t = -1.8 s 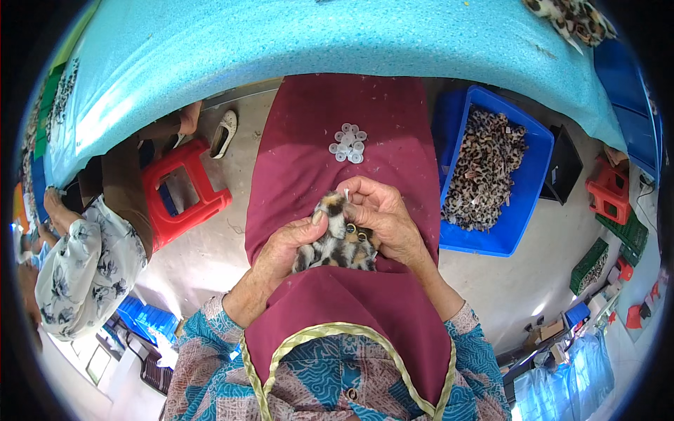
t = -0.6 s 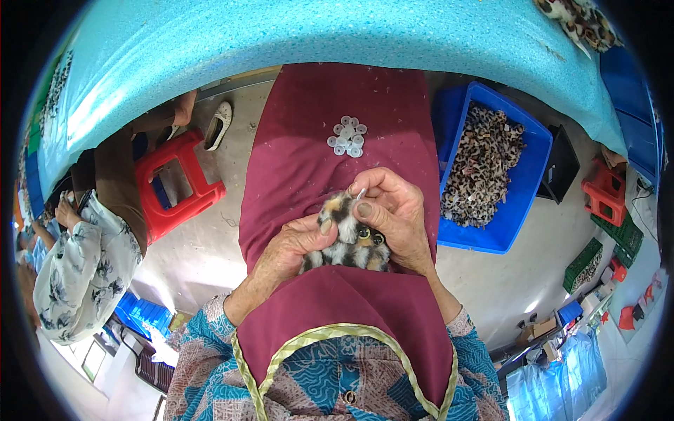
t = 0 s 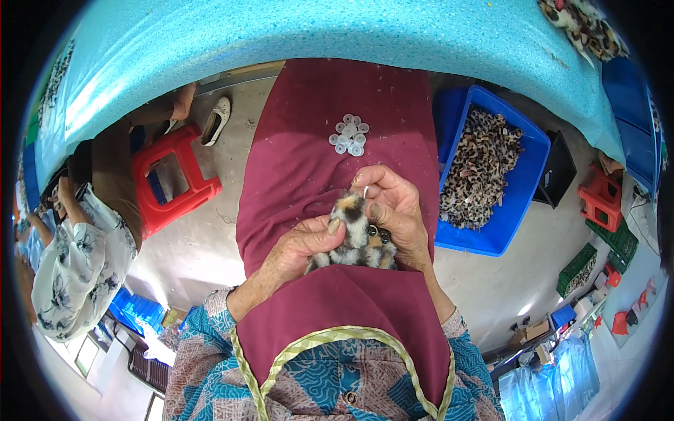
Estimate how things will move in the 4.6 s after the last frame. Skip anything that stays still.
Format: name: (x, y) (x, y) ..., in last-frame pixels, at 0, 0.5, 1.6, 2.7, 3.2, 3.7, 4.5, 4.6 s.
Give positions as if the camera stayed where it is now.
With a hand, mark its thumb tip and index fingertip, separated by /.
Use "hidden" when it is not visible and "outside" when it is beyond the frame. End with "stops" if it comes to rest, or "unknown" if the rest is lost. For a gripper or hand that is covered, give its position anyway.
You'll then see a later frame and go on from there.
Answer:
leopard-print plush toy: (354, 236) (334, 205) (317, 202) (331, 206) (338, 218) (349, 216) (306, 259) (305, 259)
black plastic toy nose: hidden outside outside (341, 207) hidden hidden hidden hidden
left hand: (332, 225)/(359, 227) (323, 194)/(341, 181) (303, 185)/(321, 178) (329, 188)/(341, 190) (336, 226)/(342, 205) (348, 221)/(355, 202) (292, 279)/(291, 274) (291, 277)/(290, 273)
right hand: (367, 207)/(355, 183) (368, 180)/(367, 156) outside (350, 215)/(347, 197) (347, 222)/(356, 215) (349, 209)/(362, 170) (333, 304)/(329, 299) (333, 304)/(328, 299)

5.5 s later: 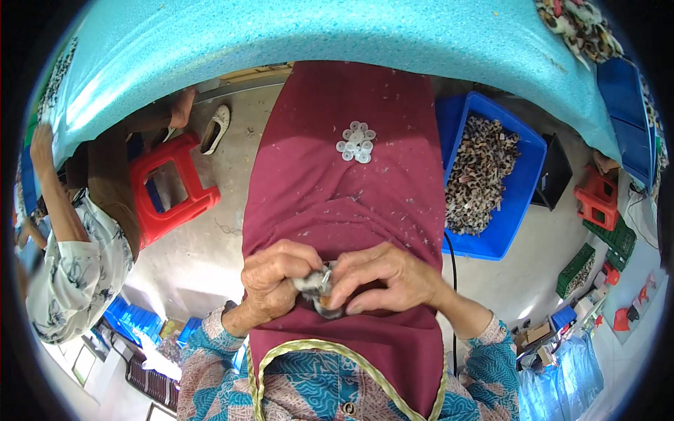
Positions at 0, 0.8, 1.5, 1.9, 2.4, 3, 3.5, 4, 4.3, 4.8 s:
leopard-print plush toy: (321, 288) (346, 265) (325, 260) (323, 259) (318, 254) (317, 251) (310, 241) (309, 237) (297, 210) (295, 210)
left hand: (303, 267)/(306, 274) (322, 259)/(331, 257) (307, 256)/(303, 248) (299, 249)/(307, 243) (300, 247)/(296, 245) (297, 239)/(296, 240) (299, 225)/(305, 209) (298, 219)/(305, 209) (289, 202)/(296, 192) (289, 205)/(295, 192)
right hand: (352, 306)/(341, 299) outside (342, 129)/(345, 122) (316, 210)/(311, 203) (315, 237)/(308, 231) (323, 234)/(313, 228) (320, 223)/(315, 218) (322, 228)/(323, 220) (298, 221)/(314, 200) (297, 221)/(305, 203)

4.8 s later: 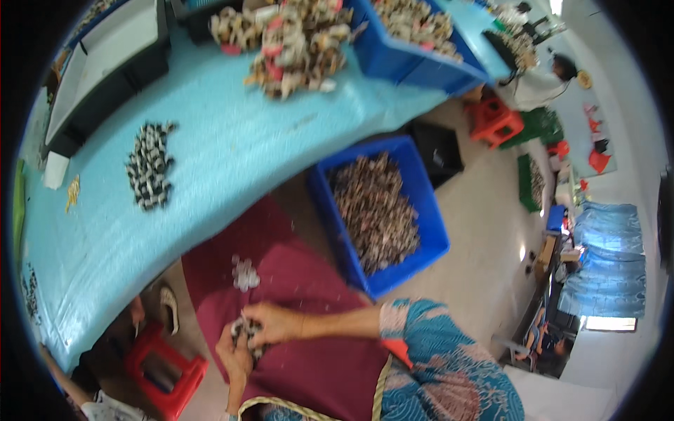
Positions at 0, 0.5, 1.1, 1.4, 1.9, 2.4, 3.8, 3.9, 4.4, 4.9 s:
leopard-print plush toy: (247, 337) (257, 347) hidden hidden hidden hidden hidden hidden hidden hidden
leopard-print plush toy: hidden hidden (272, 54) (287, 46) (253, 249) (260, 298) (274, 315) (272, 315) (264, 315) (270, 320)
left hand: (242, 336)/(241, 325) (257, 374)/(258, 336) (262, 316)/(264, 311) (257, 308)/(258, 303) (216, 286)/(212, 266) (229, 307)/(228, 302) (256, 316)/(265, 329) (252, 318)/(262, 331) (266, 323)/(263, 336) (270, 323)/(270, 325)
right hand: (253, 343)/(249, 328) (253, 327)/(246, 325) (350, 155)/(348, 140) (288, 51)/(293, 27) (283, 246)/(272, 216) (270, 314)/(255, 294) (270, 327)/(267, 314) (268, 326)/(266, 311) (266, 318)/(266, 304) (271, 327)/(271, 313)

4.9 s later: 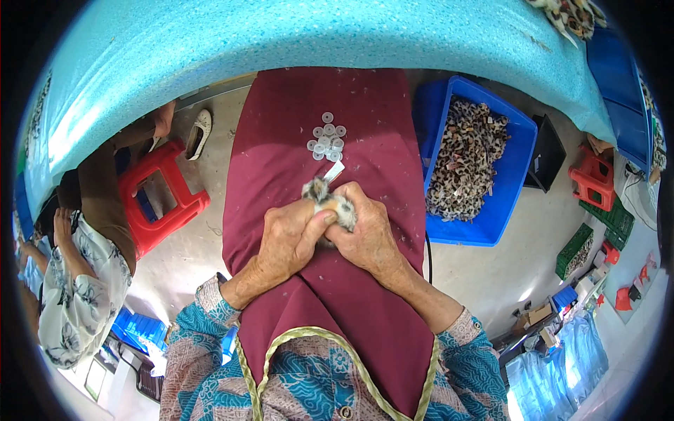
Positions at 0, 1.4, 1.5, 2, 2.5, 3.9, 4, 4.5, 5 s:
leopard-print plush toy: (331, 208) (332, 204) (328, 210) (315, 218) (319, 229) (332, 238) (331, 240) (321, 212) (306, 200)
left hand: (331, 213)/(327, 213) (324, 228)/(323, 202) (329, 228)/(318, 207) (310, 208)/(324, 189) (297, 196)/(323, 197) (325, 220)/(345, 216) (323, 222)/(345, 216) (306, 195)/(324, 187) (291, 185)/(305, 171)
right hand: (324, 216)/(336, 201) (338, 205)/(329, 195) (341, 213)/(331, 208) (343, 207)/(338, 179) (331, 249)/(327, 202) (353, 196)/(354, 204) (352, 201)/(352, 205) outside outside

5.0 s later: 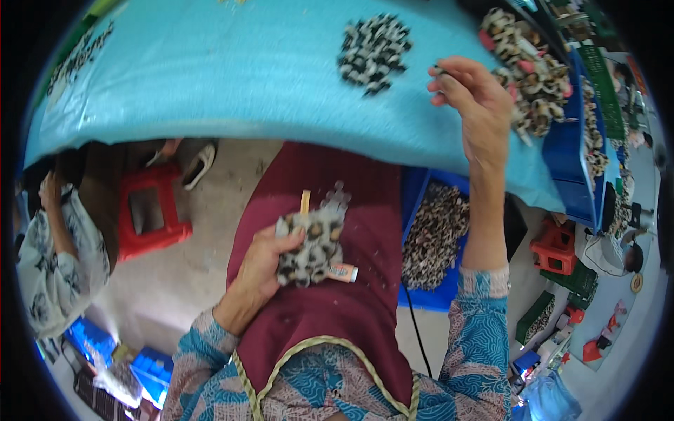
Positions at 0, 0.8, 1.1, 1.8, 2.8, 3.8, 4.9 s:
leopard-print plush toy: (311, 247) (314, 270) (313, 278) (322, 283) (326, 313) (325, 316) (302, 296)
black plastic safety eye: (438, 71) (329, 262) hidden hidden hidden hidden hidden
translucent white plastic washer: hidden hidden hidden hidden (342, 211) (315, 290) hidden
left hand: (302, 233)/(313, 225) (317, 257)/(320, 248) (325, 281)/(328, 265) (313, 288)/(318, 269) (307, 318)/(313, 314) (301, 311)/(308, 311) (298, 288)/(300, 276)
right hand: (436, 82)/(432, 69) (338, 266)/(337, 257) (335, 273)/(338, 268) (342, 271)/(336, 257) (351, 211)/(351, 205) (321, 293)/(313, 274) (315, 290)/(317, 280)

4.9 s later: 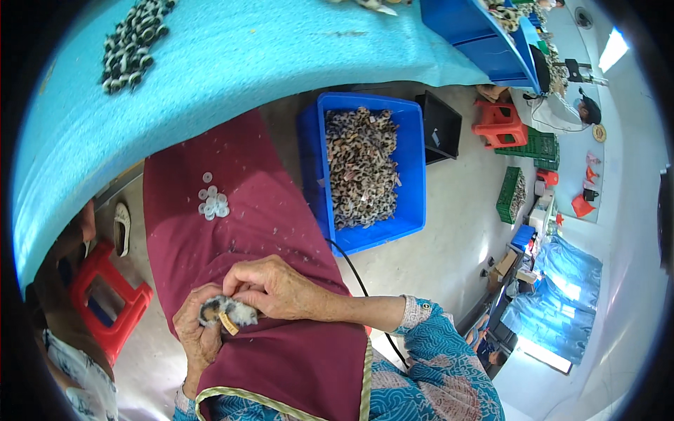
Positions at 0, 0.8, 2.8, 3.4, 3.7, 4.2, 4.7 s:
leopard-print plush toy: (229, 313) (231, 298) (222, 285) (220, 288) (221, 286) (223, 282) (219, 274)
black plastic safety eye: hidden hidden (216, 293) (214, 288) (212, 285) (210, 280) (210, 265)
left hand: (222, 305)/(219, 293) (222, 301)/(224, 285) (208, 284)/(212, 260) (217, 294)/(223, 264) (211, 289)/(223, 262) (219, 286)/(224, 258) (220, 279)/(219, 251)
right hand: (236, 300)/(232, 289) (235, 304)/(235, 287) (226, 256)/(216, 246) (231, 263)/(213, 249) (226, 258)/(213, 244) (224, 255)/(218, 245) (232, 195)/(225, 184)

